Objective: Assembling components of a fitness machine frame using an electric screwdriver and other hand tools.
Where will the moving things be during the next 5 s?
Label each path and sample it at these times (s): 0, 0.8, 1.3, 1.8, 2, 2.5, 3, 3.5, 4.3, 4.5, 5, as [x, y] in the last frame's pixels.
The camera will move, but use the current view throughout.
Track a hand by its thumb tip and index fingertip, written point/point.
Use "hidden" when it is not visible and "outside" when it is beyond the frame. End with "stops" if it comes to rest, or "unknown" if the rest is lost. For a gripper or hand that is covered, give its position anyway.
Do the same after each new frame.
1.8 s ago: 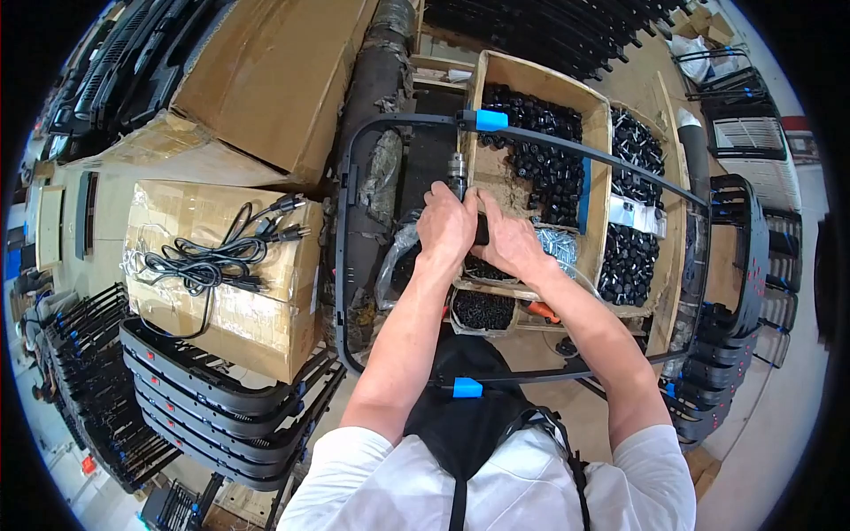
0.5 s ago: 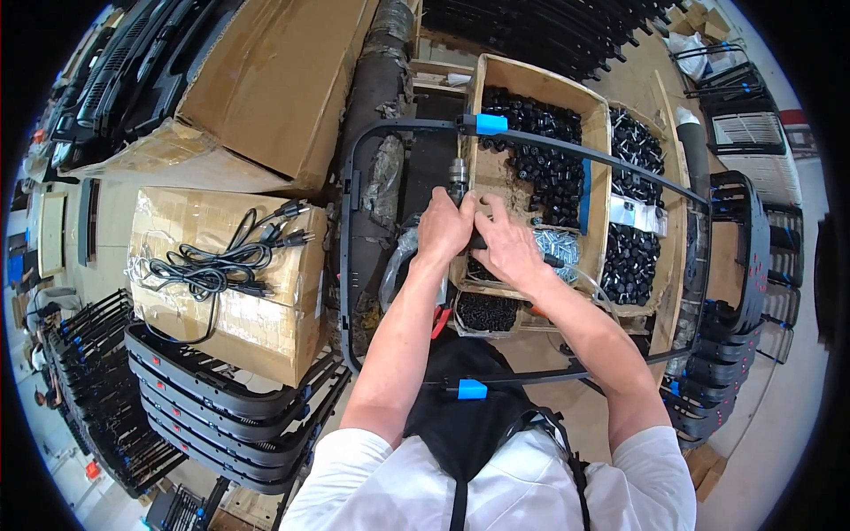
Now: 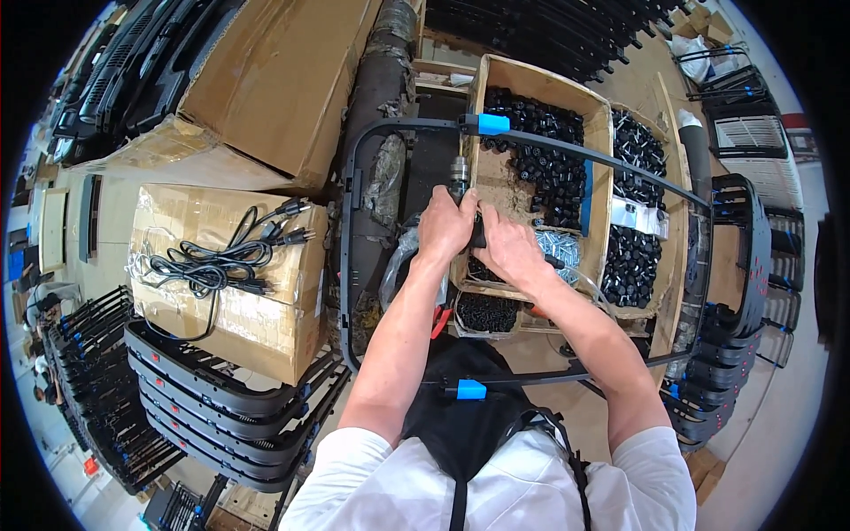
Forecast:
pneumatic drill with metal chuck: [464, 198] [463, 190] [460, 191] [457, 198] [464, 205] [480, 204] [482, 198] [482, 190] [482, 195] [483, 200] [473, 395]
left hand: [473, 191]/[447, 202] [472, 181]/[446, 192] [473, 183]/[437, 191] [473, 192]/[434, 193] [476, 199]/[441, 202] [492, 199]/[459, 202] [494, 193]/[462, 194] [494, 185]/[459, 186] [495, 191]/[461, 191] [498, 194]/[463, 194] [484, 393]/[473, 384]
right hand: [479, 251]/[489, 212] [479, 240]/[489, 197] [480, 240]/[479, 209] [477, 248]/[477, 218] [480, 258]/[486, 226] [495, 254]/[507, 224] [496, 248]/[508, 213] [496, 239]/[506, 194] [496, 246]/[501, 217] [496, 250]/[503, 220] [487, 424]/[491, 403]

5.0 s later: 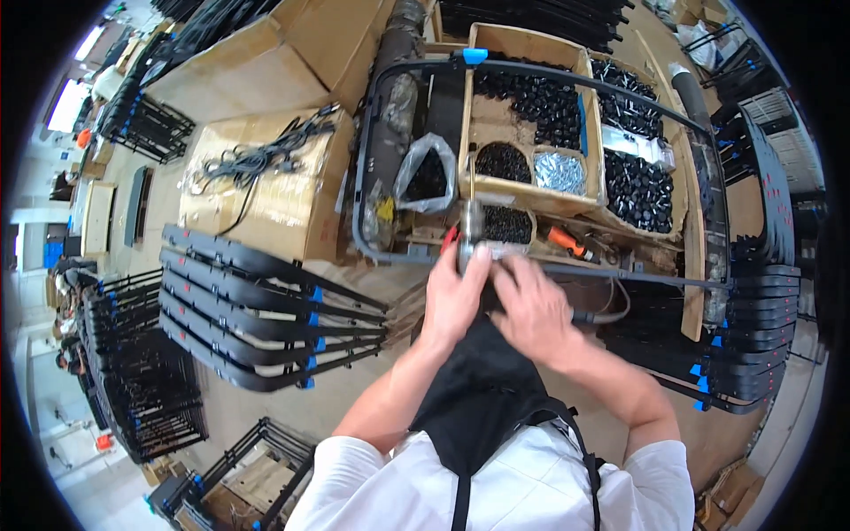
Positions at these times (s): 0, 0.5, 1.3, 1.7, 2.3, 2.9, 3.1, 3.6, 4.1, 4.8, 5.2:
pneumatic drill with metal chuck: [475, 262] [457, 322] [458, 302] [459, 299] [456, 305] [473, 310] [474, 310] [473, 308] [474, 302] [478, 302] [471, 314]
left hand: [484, 248]/[478, 257] [456, 319]/[455, 329] [458, 300]/[451, 310] [458, 295]/[449, 301] [457, 305]/[449, 308] [476, 308]/[472, 316] [477, 310]/[470, 316] [479, 308]/[473, 316] [481, 301]/[472, 303] [483, 302]/[474, 306] [477, 315]/[475, 316]
right hand: [497, 313]/[493, 264] [470, 368]/[471, 331] [468, 352]/[474, 310] [466, 350]/[468, 321] [464, 357]/[464, 331] [486, 362]/[493, 328] [486, 362]/[493, 327] [485, 359]/[495, 327] [486, 354]/[498, 313] [488, 356]/[489, 331] [487, 360]/[485, 345]

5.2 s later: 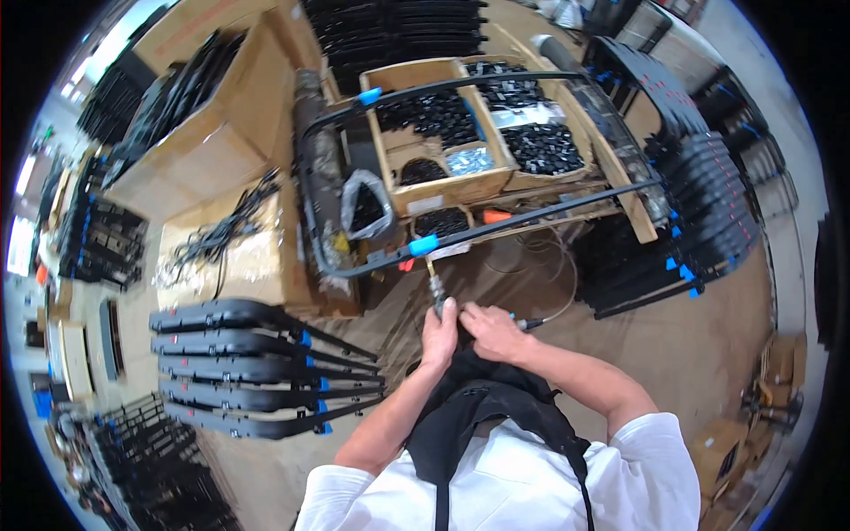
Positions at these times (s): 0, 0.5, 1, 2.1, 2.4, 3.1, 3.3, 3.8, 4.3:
pneumatic drill with metal chuck: [446, 309] [567, 244] [583, 203] [586, 210] stops
black threaded knob: hidden hidden hidden [612, 168] [636, 183] [660, 192] stops
left hand: [450, 302]/[450, 309] [529, 204]/[525, 204] [511, 158]/[507, 150] [568, 73]/[567, 69] [572, 77]/[574, 74] [572, 76]/[575, 75] [571, 73]/[577, 73] [577, 77]/[576, 76] [576, 78]/[576, 75]
right hand: [477, 336]/[468, 323] [566, 275]/[573, 253] [587, 231]/[589, 216] [615, 173]/[613, 170] [638, 187]/[637, 182] [660, 198]/[660, 189] [657, 198]/[655, 188] [653, 191]/[658, 190] [653, 195]/[660, 196]

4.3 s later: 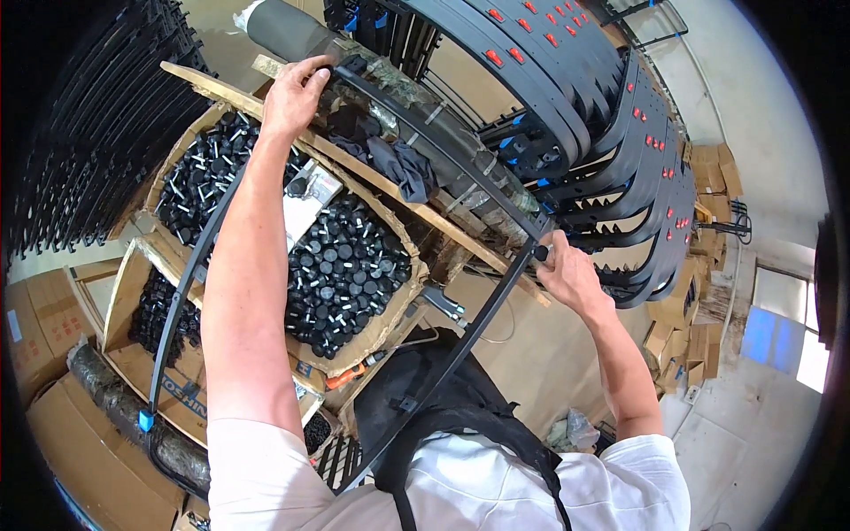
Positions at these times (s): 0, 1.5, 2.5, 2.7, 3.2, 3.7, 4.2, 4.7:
black threaded knob: hidden hidden hidden hidden hidden [188, 192] [191, 368] [291, 434]
black threaded knob: hidden hidden hidden hidden hidden [256, 175] [181, 291] [167, 276]
left hand: [326, 73]/[325, 61] [356, 73]/[321, 41] [351, 72]/[337, 71] [347, 80]/[340, 70] [217, 211]/[216, 188] [188, 204]/[192, 192] [181, 373]/[182, 353] [295, 440]/[287, 419]
right hand: [537, 261]/[549, 247] [527, 258]/[542, 250] [536, 251]/[552, 248] [541, 247]/[557, 248] [394, 265]/[403, 257] [262, 191]/[253, 183] [193, 288]/[177, 282] [167, 289]/[166, 265]

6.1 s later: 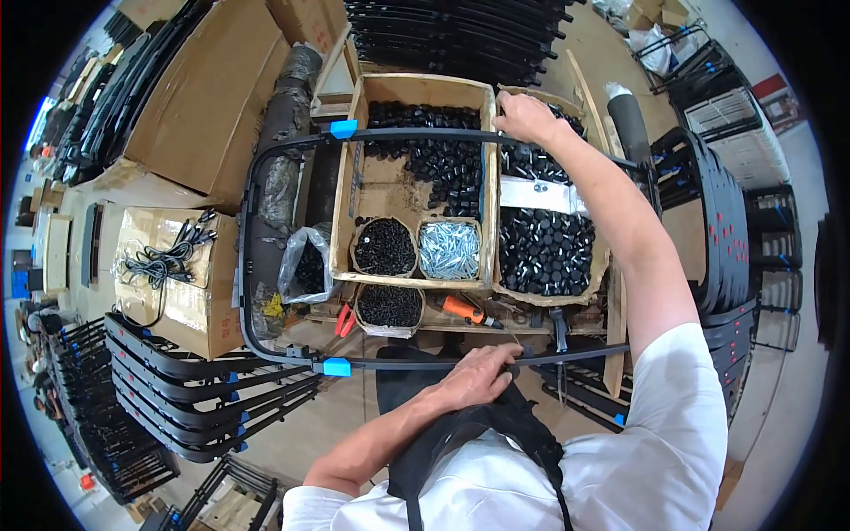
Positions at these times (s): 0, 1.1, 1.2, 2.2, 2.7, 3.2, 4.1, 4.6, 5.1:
black threaded knob: [510, 368] [523, 359] [525, 363] [521, 357] [526, 344] [521, 346] [538, 351] [527, 339] [525, 345]
black threaded knob: [503, 109] [526, 119] [506, 114] [514, 119] [504, 128] [477, 132] hidden hidden hidden
bundled black power cord: [159, 263] [159, 263] [159, 263] [159, 263] [159, 263] [156, 260] [248, 388] [381, 334] [380, 330]
left hand: [507, 377]/[524, 360] [518, 377]/[525, 367] [521, 382]/[527, 374] [522, 373]/[523, 351] [518, 370]/[526, 357] [150, 259]/[153, 275] [208, 356]/[238, 361] [379, 353]/[366, 349] [377, 349]/[364, 346]
right hand: [504, 120]/[509, 111] [534, 131]/[532, 122] [530, 131]/[528, 125] [521, 127]/[523, 123] [503, 138]/[512, 120] [523, 356]/[536, 346] [545, 366]/[546, 358] [519, 339]/[542, 332] [526, 358]/[546, 352]

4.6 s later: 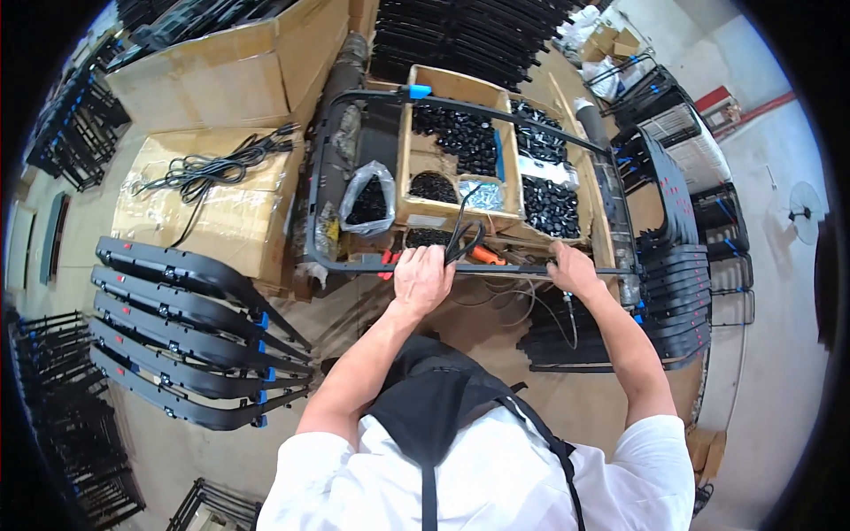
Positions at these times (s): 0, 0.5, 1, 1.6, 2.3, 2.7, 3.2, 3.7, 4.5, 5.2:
black threaded knob: [552, 263] [552, 269] [575, 279] [563, 271] [559, 268] [557, 271] [566, 284] [556, 269] [556, 258] hidden
bundled black power cord: [458, 242] [456, 240] [464, 240] [465, 241] [466, 242] [469, 242] [469, 243] [465, 247] [473, 328] [510, 324]
left hand: [452, 264]/[444, 258] [449, 262]/[440, 257] [450, 261]/[442, 258] [453, 266]/[443, 263] [455, 268]/[444, 263] [455, 264]/[444, 259] [455, 267]/[446, 264] [456, 269]/[445, 264] [453, 324]/[448, 307] [511, 328]/[512, 353]
right hand: [549, 260]/[562, 258] [556, 276]/[568, 273] [570, 278]/[570, 276] [569, 275]/[569, 276] [569, 273]/[570, 273] [566, 277]/[568, 275] [572, 292]/[571, 287] [553, 284]/[562, 272] [488, 257]/[472, 258] [559, 176]/[546, 172]

